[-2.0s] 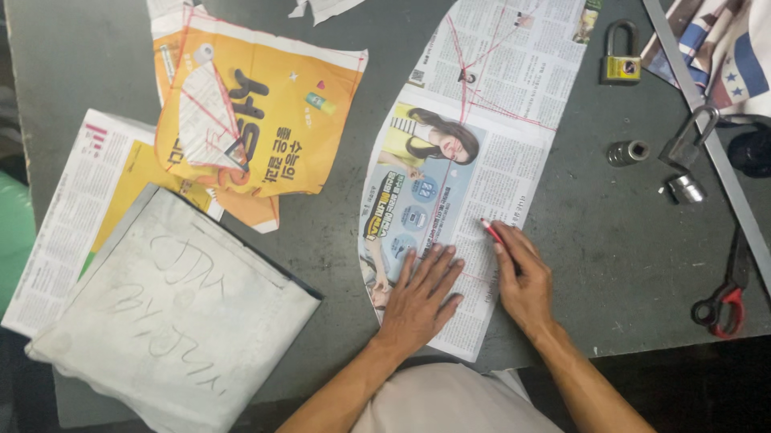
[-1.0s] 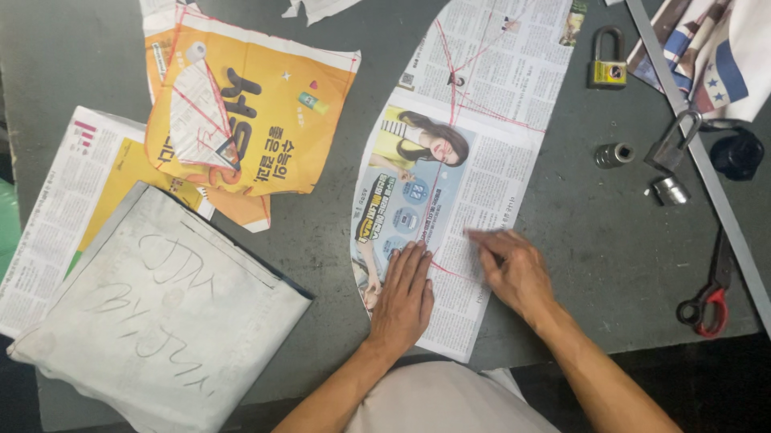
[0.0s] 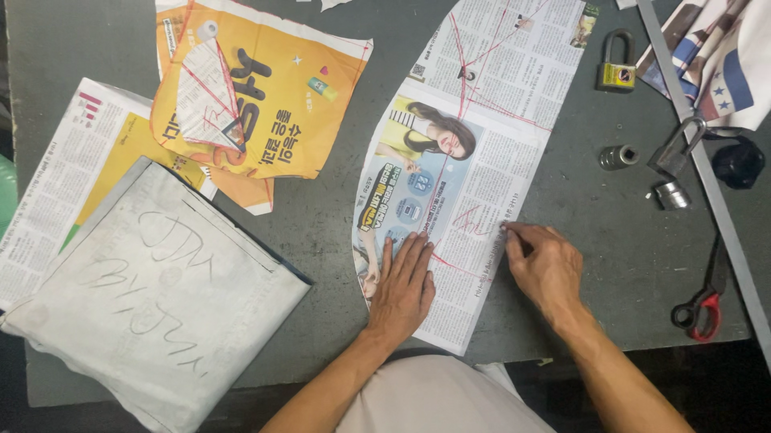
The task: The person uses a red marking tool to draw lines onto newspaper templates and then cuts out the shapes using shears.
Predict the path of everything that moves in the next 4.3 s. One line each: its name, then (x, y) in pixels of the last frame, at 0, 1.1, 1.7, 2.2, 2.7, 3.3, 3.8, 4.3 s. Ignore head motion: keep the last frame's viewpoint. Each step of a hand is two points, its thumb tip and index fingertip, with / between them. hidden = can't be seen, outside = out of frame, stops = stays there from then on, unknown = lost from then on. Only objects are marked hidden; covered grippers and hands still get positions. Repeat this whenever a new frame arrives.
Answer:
red marking pencil: (507, 229) (466, 307) (423, 219) (435, 184) (444, 194) (566, 70) (591, 75) (535, 4)
left hand: (429, 277)/(428, 246) (419, 276)/(429, 243) (410, 267)/(405, 237) (408, 265)/(400, 236) (411, 263)/(402, 235) (411, 261)/(402, 233) (413, 266)/(404, 238) (413, 263)/(403, 242)
right hand: (509, 241)/(506, 230) (471, 328)/(461, 311) (433, 235)/(424, 215) (437, 202)/(429, 191) (454, 195)/(447, 186) (575, 75)/(571, 69) (595, 81)/(594, 74) (537, 15)/(533, 2)

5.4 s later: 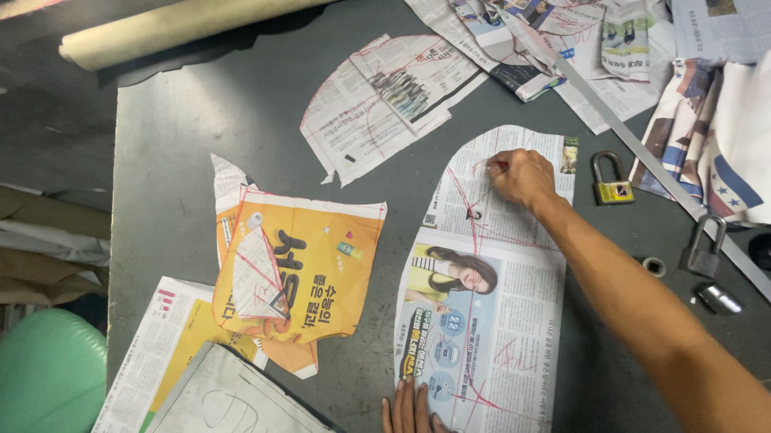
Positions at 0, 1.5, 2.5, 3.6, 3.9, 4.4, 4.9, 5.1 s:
red marking pencil: (494, 166) (492, 276) (582, 229) (701, 301) (609, 193) (569, 175) (407, 283) (396, 237)
long curved newspaper template with blue advert: (482, 298) (449, 318) (458, 332) (484, 278) (518, 324) (509, 336) (502, 349) (502, 349)
yellow padlock: (613, 186) (613, 186) (613, 186) (613, 186) (613, 186) (585, 191) (413, 278) (406, 240)
left hand: (432, 409)/(422, 387) (334, 342)/(322, 314) (484, 431)/(459, 395) (515, 333)/(500, 300) (553, 408)/(540, 366) (461, 353)/(430, 325) stops
right hand: (496, 169)/(493, 166) (499, 318)/(504, 285) (583, 271)/(627, 235) outside/(760, 322) (653, 226)/(640, 200) (592, 207)/(577, 183) (437, 292)/(410, 288) (423, 248)/(395, 240)

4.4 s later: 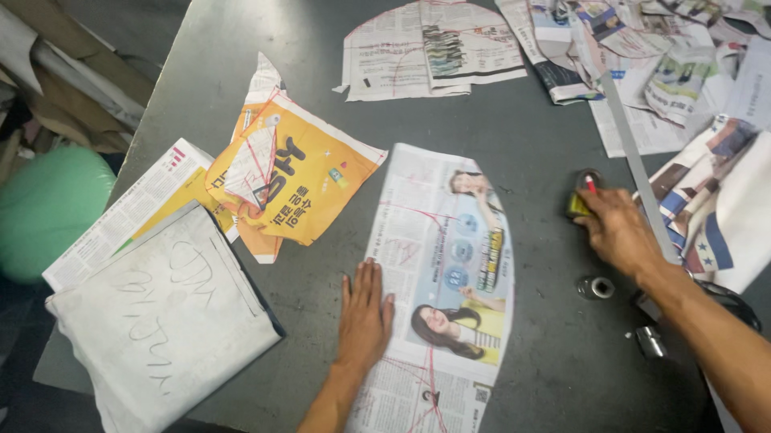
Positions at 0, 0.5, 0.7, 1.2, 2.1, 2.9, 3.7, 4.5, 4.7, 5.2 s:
red marking pencil: (592, 186) (386, 228) (395, 184) (525, 167) (552, 198) (552, 198) hidden hidden hidden hidden
yellow padlock: (582, 201) (370, 213) (382, 179) (403, 190) stops
left hand: (391, 297)/(374, 263) (391, 299)/(376, 263) (389, 301)/(374, 264) (406, 332)/(414, 297) outside outside/(426, 423) (420, 427)/(442, 382) stops
right hand: (582, 220)/(579, 190) (395, 239)/(371, 224) (403, 197)/(379, 180) (504, 189)/(510, 170) outside outside outside outside outside outside

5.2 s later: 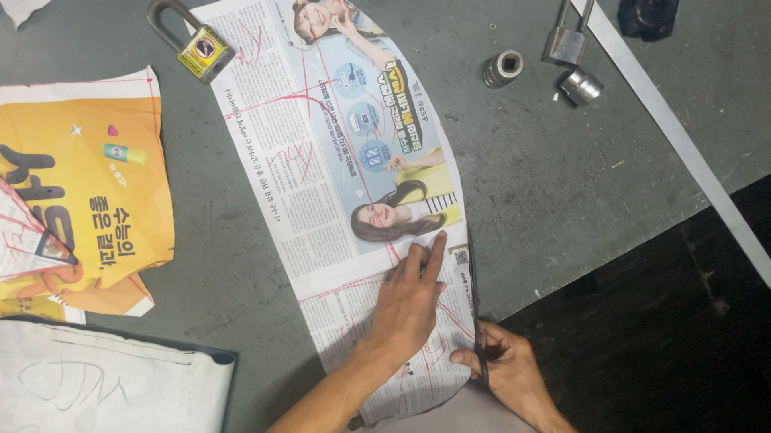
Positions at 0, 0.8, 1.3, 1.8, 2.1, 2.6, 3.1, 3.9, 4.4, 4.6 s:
shears with red and black handles: (476, 313) (476, 310) (476, 304) (476, 302) (476, 304) (475, 300) (476, 300) (477, 306) (480, 299) (477, 297)
left hand: (440, 289)/(439, 236) (441, 290)/(439, 237) (441, 291)/(438, 238) (440, 293)/(438, 240) (440, 291)/(438, 240) (439, 292)/(436, 240) (449, 264)/(455, 208) (452, 263)/(452, 201) (444, 255)/(441, 201) (444, 255)/(440, 202)
right hand: (453, 358)/(460, 333) (452, 353)/(461, 328) (452, 351)/(462, 332) (454, 348)/(464, 334) (454, 354)/(467, 338) (453, 345)/(463, 334) (455, 345)/(460, 323) (462, 355)/(464, 336) (459, 343)/(467, 326) (456, 342)/(466, 332)

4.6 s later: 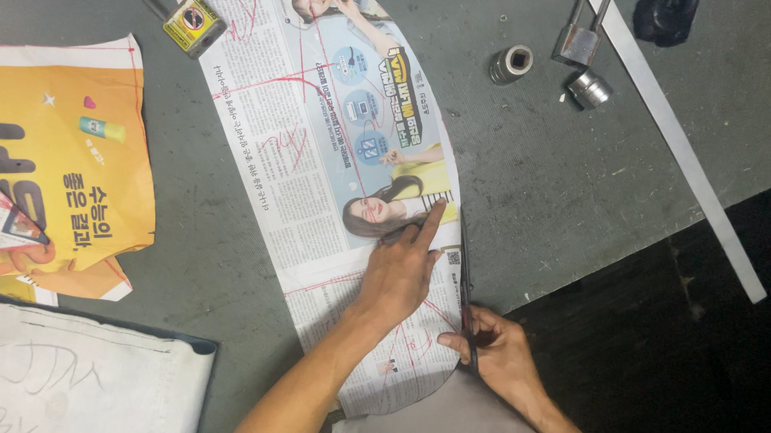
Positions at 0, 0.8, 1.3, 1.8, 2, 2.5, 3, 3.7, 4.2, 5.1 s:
shears with red and black handles: (466, 297) (466, 293) (466, 287) (468, 279) (468, 277) (468, 269) (470, 258) (469, 241) (471, 231) (474, 212)
left hand: (437, 256)/(436, 201) (438, 257)/(435, 201) (438, 258)/(431, 201) (438, 261)/(430, 201) (439, 261)/(429, 201) (437, 263)/(426, 201) (435, 264)/(422, 201) stops
right hand: (442, 342)/(452, 331) (441, 339)/(452, 331) (444, 333)/(454, 321) (444, 325)/(452, 312) (443, 324)/(450, 310) (445, 319)/(453, 300) (448, 310)/(455, 289) (448, 293)/(457, 276) (450, 283)/(463, 265) (457, 268)/(468, 247)

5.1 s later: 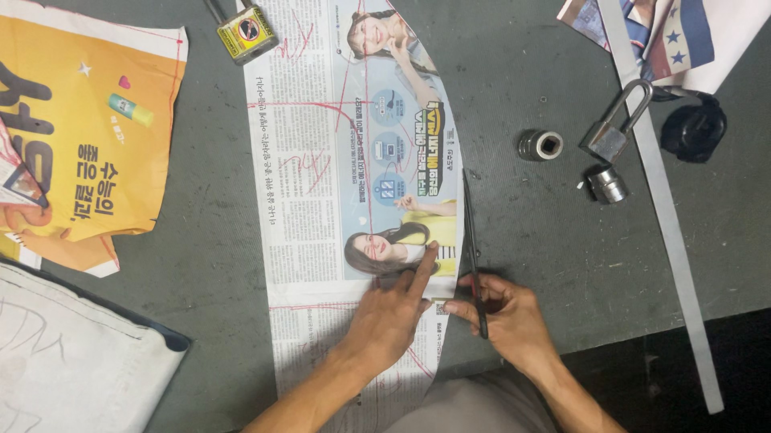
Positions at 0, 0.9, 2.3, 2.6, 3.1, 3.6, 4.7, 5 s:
shears with red and black handles: (473, 259) (469, 270) (473, 248) (472, 239) (472, 226) (473, 215) (468, 192) (490, 205)
left hand: (425, 305)/(429, 243) (422, 306)/(426, 243) (424, 306)/(427, 244) (425, 308)/(427, 245) (425, 305)/(428, 244) (425, 303)/(426, 242) (451, 282)/(420, 246) (433, 285)/(422, 250)
right hand: (449, 309)/(460, 290) (443, 323)/(455, 301) (447, 299)/(457, 280) (448, 290)/(458, 272) (449, 280)/(460, 259) (452, 267)/(462, 249) (454, 245)/(459, 230) (488, 268)/(486, 243)

